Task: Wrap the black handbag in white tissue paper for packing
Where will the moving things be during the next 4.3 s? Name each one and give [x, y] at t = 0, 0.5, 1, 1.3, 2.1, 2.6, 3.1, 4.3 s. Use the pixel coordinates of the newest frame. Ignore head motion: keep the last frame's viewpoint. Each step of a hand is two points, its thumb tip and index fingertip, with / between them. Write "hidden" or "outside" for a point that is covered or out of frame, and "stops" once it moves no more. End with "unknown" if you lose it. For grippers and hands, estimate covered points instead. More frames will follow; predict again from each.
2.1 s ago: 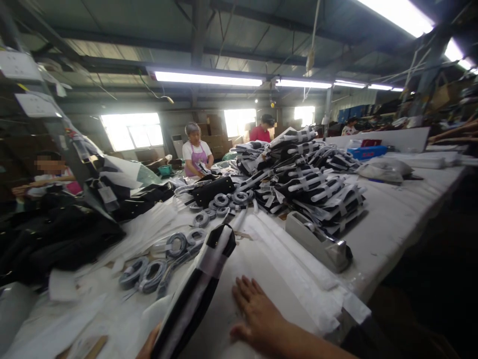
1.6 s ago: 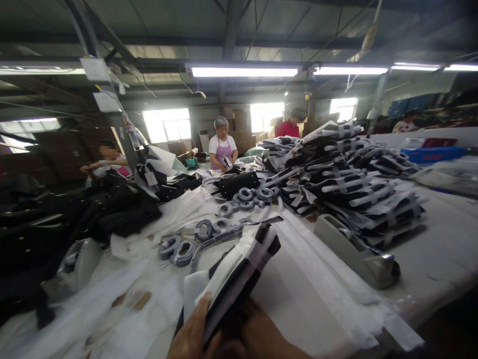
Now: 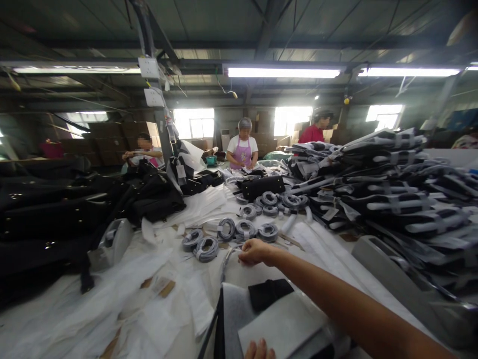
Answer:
long black strap in clear wrap: [238, 249] [237, 249] [262, 247] stops
right hand: [236, 255]/[237, 254] [234, 250]/[237, 253] outside outside outside outside/[272, 358] outside/[276, 355] outside

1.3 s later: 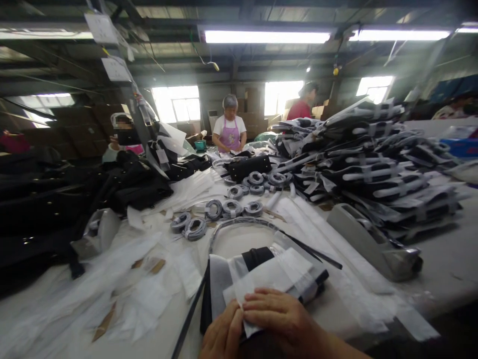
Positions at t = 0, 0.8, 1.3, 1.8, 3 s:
left hand: [241, 335]/[241, 310] [243, 332]/[248, 305] [244, 331]/[247, 303] [246, 323]/[249, 301] [239, 332]/[256, 314]
right hand: [261, 327]/[243, 320] outside/[259, 357] [257, 315]/[247, 306] [255, 319]/[252, 303] outside

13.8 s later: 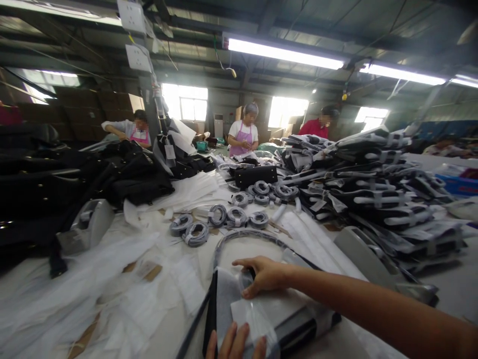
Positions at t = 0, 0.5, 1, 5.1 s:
black handbag in white tissue paper: [265, 314] [263, 313] [275, 311] [354, 281]
right hand: [244, 302]/[233, 264] [247, 311]/[236, 262] [308, 294]/[293, 274] [424, 276]/[378, 281]

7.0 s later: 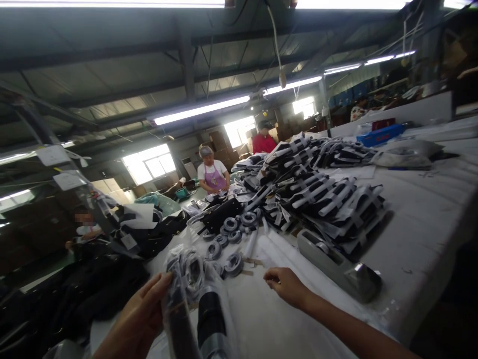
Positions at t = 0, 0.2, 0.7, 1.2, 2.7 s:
black handbag in white tissue paper: hidden [198, 310] [189, 308] [193, 324] [173, 351]
small brown cardboard strip: [254, 262] [247, 265] [245, 265] [207, 292] [175, 308]
right hand: [264, 282]/[262, 283] [247, 272]/[249, 270] [246, 273]/[248, 273] [215, 296]/[218, 307] [197, 278]/[192, 298]

